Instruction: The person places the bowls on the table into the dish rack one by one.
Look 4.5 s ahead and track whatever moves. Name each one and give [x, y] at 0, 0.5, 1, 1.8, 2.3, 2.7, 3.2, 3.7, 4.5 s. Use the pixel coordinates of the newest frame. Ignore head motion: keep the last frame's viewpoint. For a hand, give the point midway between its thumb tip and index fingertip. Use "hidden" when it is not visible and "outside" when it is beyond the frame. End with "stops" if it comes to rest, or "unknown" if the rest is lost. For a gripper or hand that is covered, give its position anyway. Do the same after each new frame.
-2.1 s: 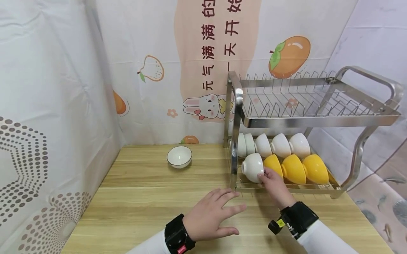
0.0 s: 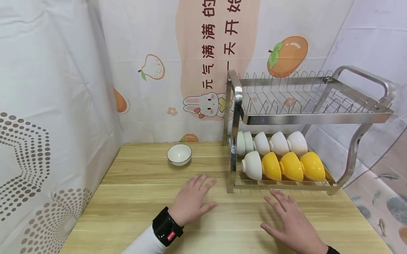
white bowl with dark rim: [179, 155] [179, 155] [180, 153] [179, 156] [191, 171] [212, 193] [236, 217] [241, 220] [252, 200]
left hand: [220, 192] [193, 163] [187, 165] [186, 167] [196, 187] [213, 215] [233, 240] [236, 241] [242, 221]
right hand: [268, 212] [268, 220] [269, 222] [266, 222] [263, 222] [258, 225] [250, 239] [253, 242] [261, 218]

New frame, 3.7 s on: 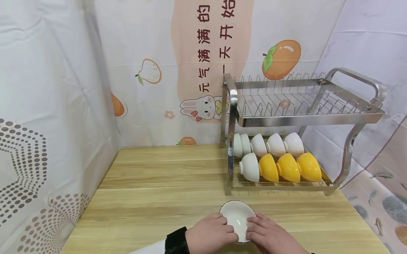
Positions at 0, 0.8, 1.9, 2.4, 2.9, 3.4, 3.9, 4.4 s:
white bowl with dark rim: [238, 221] [248, 201] [245, 158] [241, 163] [240, 165] stops
left hand: [234, 243] [240, 223] [239, 224] [238, 225] [236, 226] [235, 228] unknown
right hand: [251, 244] [258, 219] [253, 164] [249, 169] [248, 171] [252, 170] [251, 168] [249, 167]

